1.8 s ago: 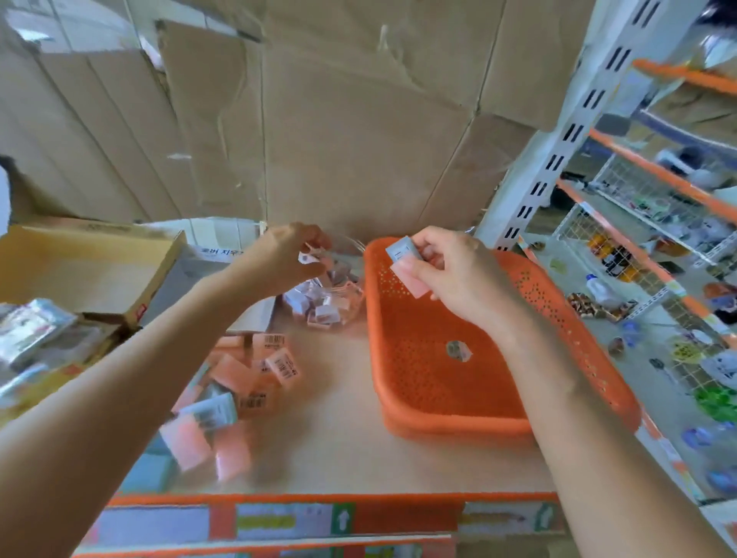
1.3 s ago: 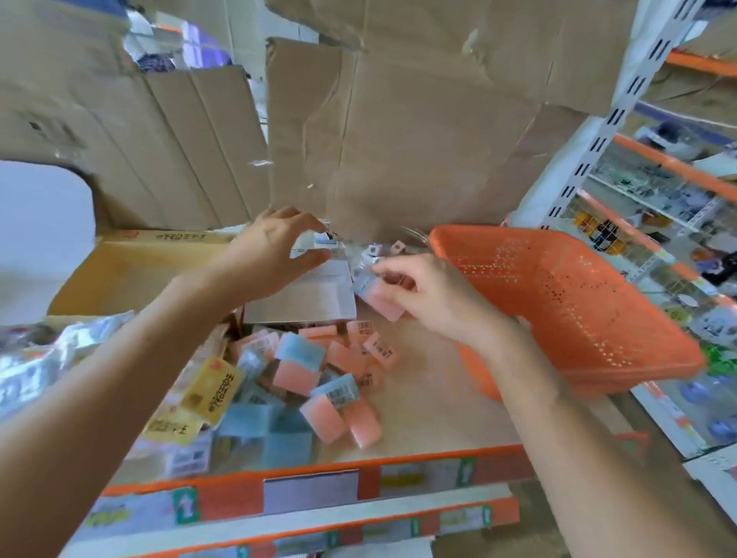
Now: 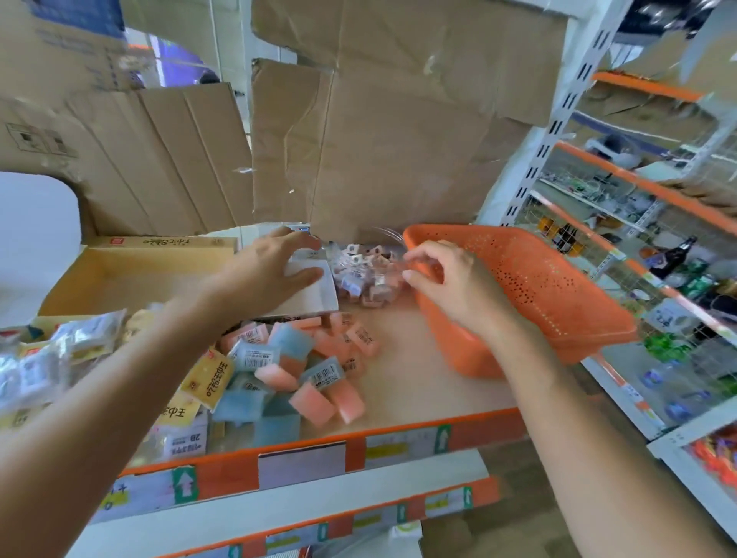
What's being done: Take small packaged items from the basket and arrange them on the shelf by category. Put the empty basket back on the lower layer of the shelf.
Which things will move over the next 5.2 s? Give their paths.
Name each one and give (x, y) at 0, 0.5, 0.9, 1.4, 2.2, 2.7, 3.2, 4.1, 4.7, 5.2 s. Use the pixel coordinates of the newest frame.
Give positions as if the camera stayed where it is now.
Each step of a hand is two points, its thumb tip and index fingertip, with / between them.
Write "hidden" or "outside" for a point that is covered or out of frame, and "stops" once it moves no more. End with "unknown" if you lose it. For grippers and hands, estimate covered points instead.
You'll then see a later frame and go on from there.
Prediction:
orange plastic basket: (518, 297) (498, 299) (498, 298) (519, 289) (500, 498) outside outside (318, 449) (319, 457) (334, 490)
left hand: (324, 267)/(320, 238) (468, 280)/(431, 255) (449, 296)/(420, 254) (480, 307)/(433, 242) outside/(357, 500) outside outside (275, 473)/(244, 430) (284, 500)/(257, 451) outside/(295, 520)
right hand: (403, 273)/(403, 262) (541, 281)/(544, 253) (582, 296)/(588, 266) (608, 320)/(624, 273) (603, 539)/(630, 459) outside outside/(481, 530) (363, 458)/(387, 416) (371, 476)/(391, 428) outside/(405, 493)

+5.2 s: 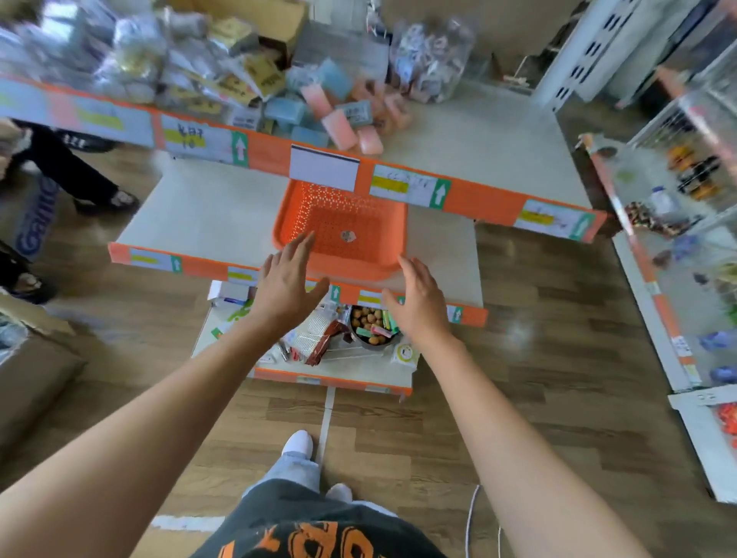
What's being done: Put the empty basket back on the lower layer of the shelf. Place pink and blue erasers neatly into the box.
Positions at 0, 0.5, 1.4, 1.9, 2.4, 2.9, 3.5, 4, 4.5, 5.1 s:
clear round plastic tub: (430, 60) (430, 60) (424, 55) (452, 64) (502, 80) (516, 79) (514, 81) (521, 81) stops
small white eraser box: (342, 52) (342, 52) (348, 47) (371, 49) (414, 62) (430, 74) (422, 74) (424, 74) (422, 67) (422, 67)
pink eraser: hidden hidden hidden hidden hidden hidden hidden (415, 99) (415, 99) (442, 98)
left hand: (326, 274)/(310, 227) (370, 165)/(364, 115) (364, 73)/(373, 75) (390, 74)/(405, 87) (439, 92)/(451, 101) (459, 96)/(470, 103) (450, 95)/(461, 101) (398, 57)/(405, 52) (370, 82)/(380, 78) (403, 110)/(425, 107)
right hand: (383, 287)/(399, 252) (431, 188)/(431, 165) (428, 64)/(434, 42) (453, 82)/(461, 67) (507, 88)/(511, 82) (525, 80)/(528, 78) (524, 84)/(528, 81) (456, 72)/(451, 62) (409, 100)/(410, 87) (444, 103)/(446, 77)

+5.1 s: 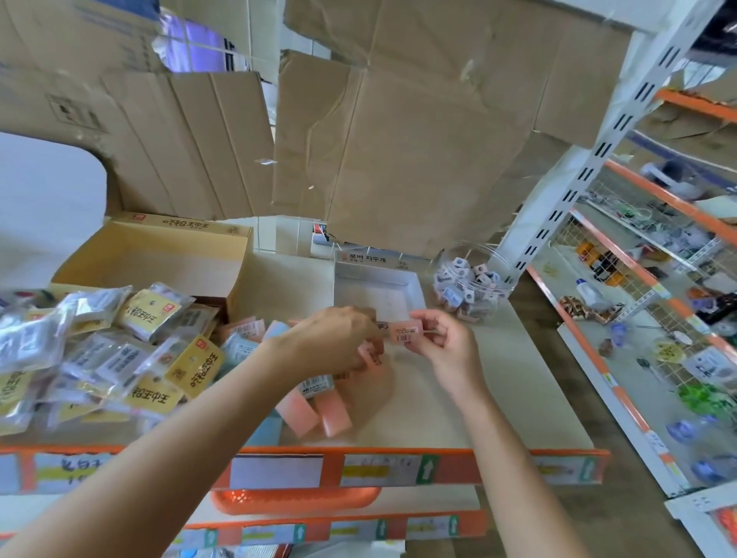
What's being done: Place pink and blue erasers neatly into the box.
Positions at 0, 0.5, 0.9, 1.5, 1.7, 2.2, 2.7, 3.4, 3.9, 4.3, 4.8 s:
pink eraser: (405, 331) (409, 304) (401, 304) (402, 286) (405, 289) (397, 295) (374, 277) (352, 278) stops
pink eraser: (371, 354) (374, 307) (373, 300) (369, 289) (372, 292) (385, 303) (370, 282) (351, 282) (348, 279) (347, 277) (352, 283)
left hand: (367, 353)/(389, 343) (374, 308)/(373, 313) (375, 302)/(380, 298) (371, 295)/(369, 277) (370, 301)/(376, 278) (385, 286)/(385, 283) (364, 280)/(366, 269) (334, 292)/(334, 272) (333, 293)/(335, 273) (339, 288)/(333, 267) (328, 290)/(337, 278)
right hand: (408, 333)/(408, 317) (419, 310)/(416, 301) (414, 288)/(414, 313) (412, 289)/(412, 294) (412, 286)/(411, 285) (388, 281)/(395, 282) (379, 289)/(375, 271) (353, 278)/(362, 276) (356, 281)/(360, 278) (351, 285)/(355, 284) (344, 357)/(337, 336)

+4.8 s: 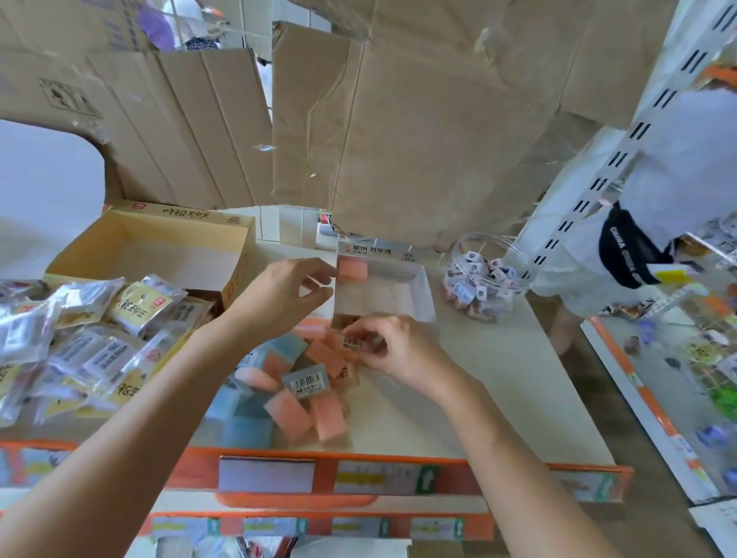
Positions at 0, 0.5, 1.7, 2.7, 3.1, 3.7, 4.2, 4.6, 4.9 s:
pink eraser: (352, 344) (382, 312) (372, 317) (390, 294) (376, 284) (354, 286) (352, 281) stops
pink eraser: (326, 358) (326, 358) (330, 346) (362, 295) (369, 287) (354, 293) (353, 289) stops
left hand: (328, 285)/(338, 273) (359, 294)/(366, 306) (333, 359)/(348, 352) (356, 288)/(363, 268) (348, 291)/(358, 265) (333, 287)/(334, 274) stops
right hand: (344, 355)/(338, 333) (372, 328)/(380, 312) (377, 321)/(375, 309) (394, 288)/(388, 286) (383, 279)/(381, 271) (354, 276)/(367, 277) (353, 288)/(363, 278) (353, 274)/(366, 275) (356, 286)/(365, 275)

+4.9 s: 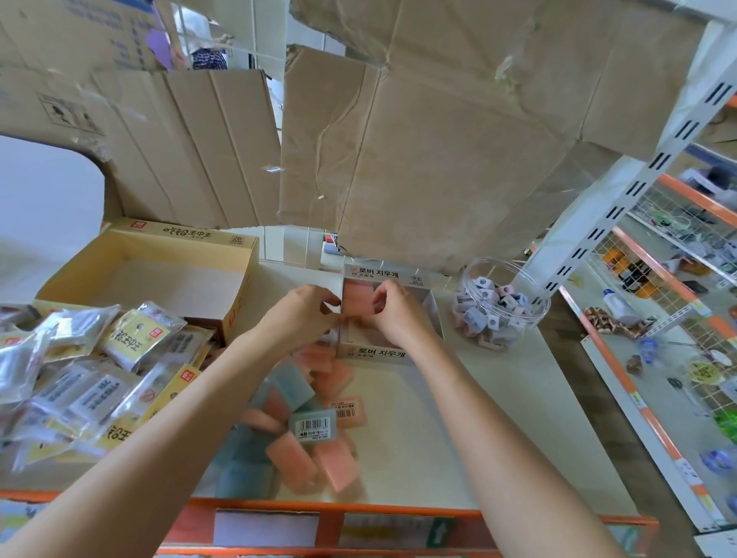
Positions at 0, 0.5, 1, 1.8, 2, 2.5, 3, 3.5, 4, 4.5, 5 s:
pink eraser: (333, 379) (333, 379) (335, 369) (372, 360) (383, 350) (384, 349) (381, 339) (380, 312) (362, 325) stops
pink eraser: (316, 358) (316, 358) (316, 358) (316, 358) (316, 358) (323, 359) (346, 335) (373, 316) (362, 331) (362, 334) (366, 336)
left hand: (339, 313)/(340, 301) (343, 330)/(346, 324) (327, 371)/(356, 361) (360, 375)/(387, 324) (327, 374)/(333, 343) (333, 354)/(326, 346) (336, 326)/(341, 308) (329, 295)/(337, 284) (339, 317)/(340, 305) stops
right hand: (362, 311)/(372, 299) (372, 309)/(378, 305) (379, 341)/(382, 341) (375, 352)/(387, 344) (384, 348)/(386, 332) (386, 350)/(390, 338) (383, 336)/(384, 331) (384, 305)/(392, 301) (360, 316)/(376, 312) (373, 337)/(373, 322) (370, 341)/(378, 326)

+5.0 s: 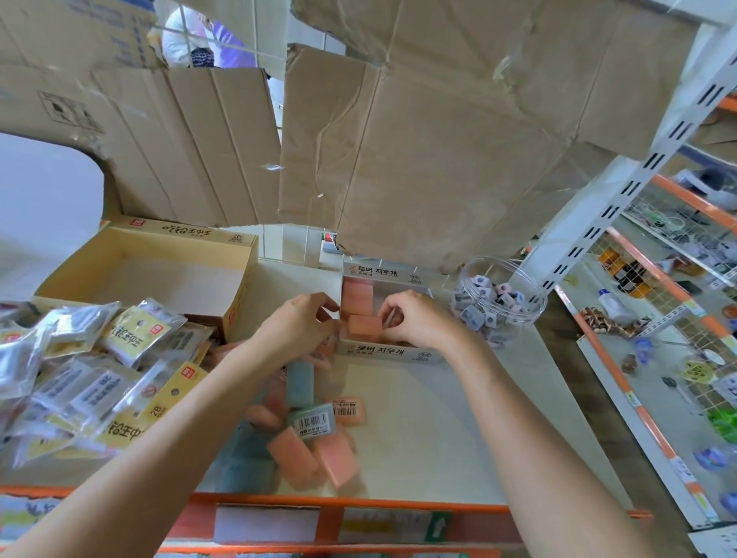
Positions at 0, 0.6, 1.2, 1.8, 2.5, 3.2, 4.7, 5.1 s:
pink eraser: hidden hidden hidden (324, 347) (315, 343) (349, 307) (374, 316) (379, 317)
pink eraser: hidden hidden hidden hidden (317, 361) (317, 361) (320, 351) (329, 320)
left hand: (339, 317)/(338, 307) (340, 316)/(339, 304) (338, 316)/(339, 304) (342, 316)/(339, 305) (309, 335)/(315, 325) (350, 313)/(352, 302) (325, 357)/(332, 352) (322, 320)/(340, 310)
right hand: (369, 339)/(377, 323) (363, 326)/(371, 324) (352, 339)/(376, 335) (348, 336)/(361, 313) (364, 349)/(374, 331) (359, 303)/(356, 303) (382, 322)/(380, 310) (387, 320)/(385, 312)

